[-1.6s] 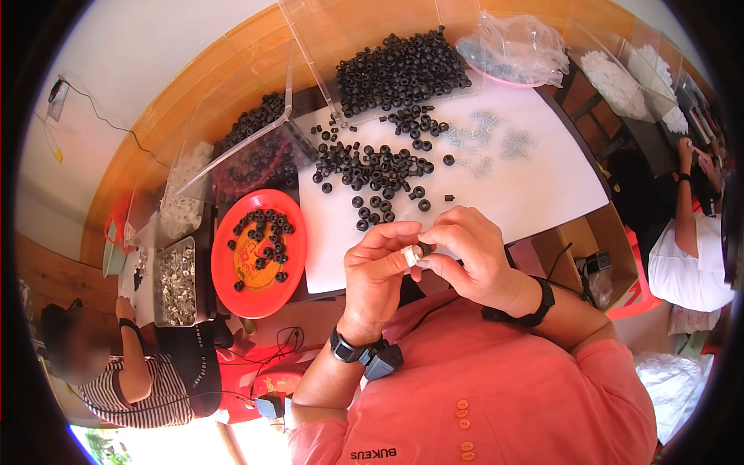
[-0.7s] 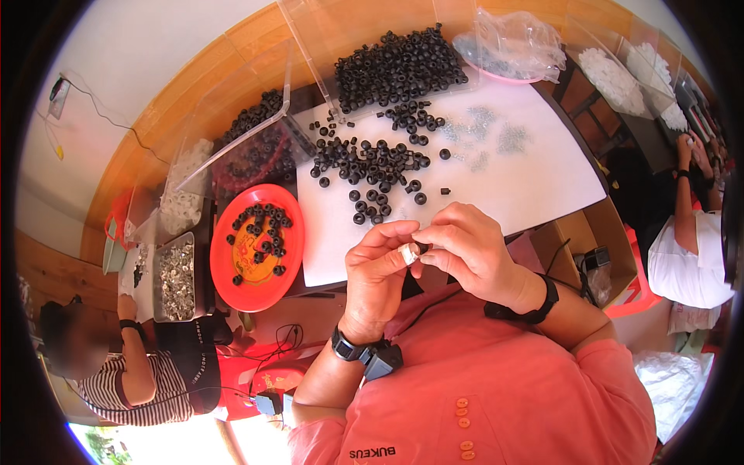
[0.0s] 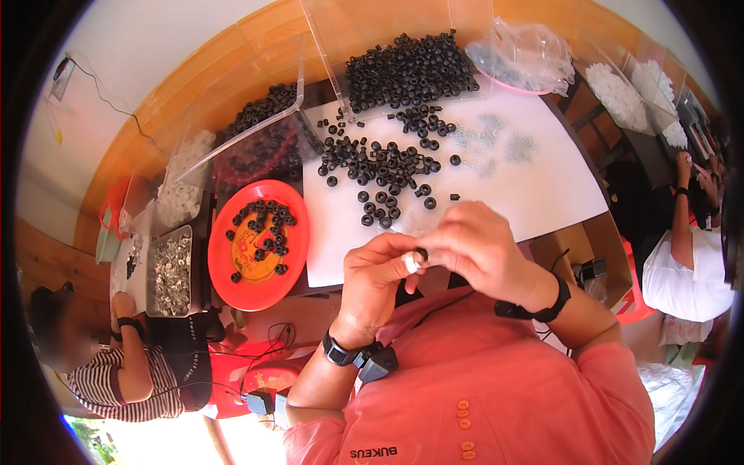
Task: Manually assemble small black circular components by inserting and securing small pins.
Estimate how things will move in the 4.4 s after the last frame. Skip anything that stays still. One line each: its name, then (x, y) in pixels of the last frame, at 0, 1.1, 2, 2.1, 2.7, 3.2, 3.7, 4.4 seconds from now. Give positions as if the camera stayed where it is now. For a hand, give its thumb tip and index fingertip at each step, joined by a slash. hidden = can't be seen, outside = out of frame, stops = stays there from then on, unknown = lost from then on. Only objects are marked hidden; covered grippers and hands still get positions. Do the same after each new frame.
black plastic ring: (421, 255) (398, 240) (398, 248) (401, 242) (436, 231) (432, 224) stops
short black cylindrical pin: (455, 196) (455, 196) (455, 196) (455, 196) hidden hidden hidden (434, 211)
left hand: (414, 255)/(420, 241) (394, 245)/(396, 228) (397, 248)/(397, 235) (399, 247)/(400, 235) (433, 237)/(437, 220) (427, 229)/(432, 213) stops
right hand: (434, 257)/(430, 245) (420, 227)/(422, 219) (415, 276)/(405, 250) (427, 270)/(417, 238) (461, 207)/(460, 201) (472, 208)/(467, 197) (468, 204)/(466, 195) (444, 210)/(441, 203)

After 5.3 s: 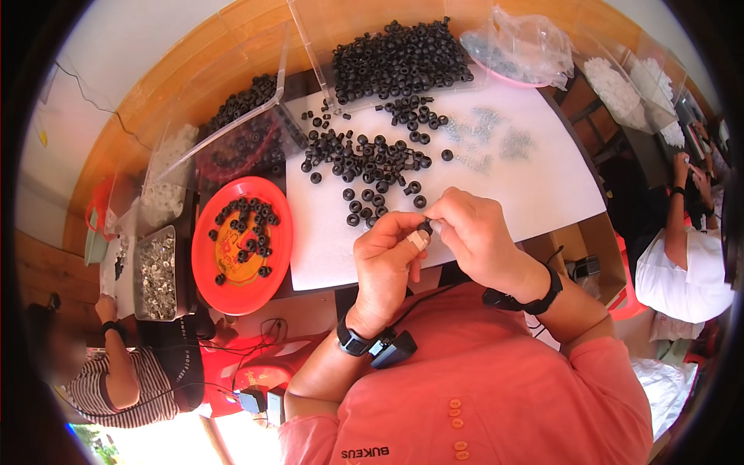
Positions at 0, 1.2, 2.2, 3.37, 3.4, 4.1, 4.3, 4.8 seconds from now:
black plastic ring: (424, 228) (431, 243) hidden hidden hidden hidden hidden hidden
short black cylindrical pin: (428, 220) (432, 238) hidden hidden hidden hidden hidden hidden
left hand: (421, 233)/(422, 220) (422, 240)/(432, 241) (428, 255)/(441, 239) (434, 239)/(441, 235) (434, 238)/(443, 233) (394, 245)/(395, 234) (419, 228)/(423, 215) (402, 226)/(406, 210)
right hand: (442, 230)/(435, 219) (422, 249)/(445, 241) (440, 248)/(442, 234) (450, 232)/(457, 230) (451, 232)/(458, 230) (433, 190)/(426, 182) (434, 189)/(427, 181) (416, 200)/(408, 192)

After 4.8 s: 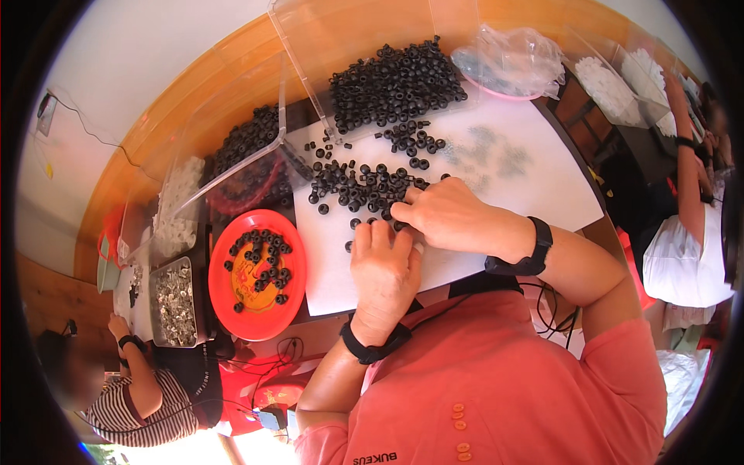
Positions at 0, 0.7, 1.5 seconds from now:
black plastic ring: (399, 226) (427, 245) (430, 255)
short black cylindrical pin: hidden (430, 236) (453, 186)
left hand: (407, 249)/(410, 234) (427, 250)/(431, 241) (428, 259)/(432, 249)
right hand: (419, 223)/(411, 216) (441, 252)/(437, 240) (479, 197)/(477, 192)

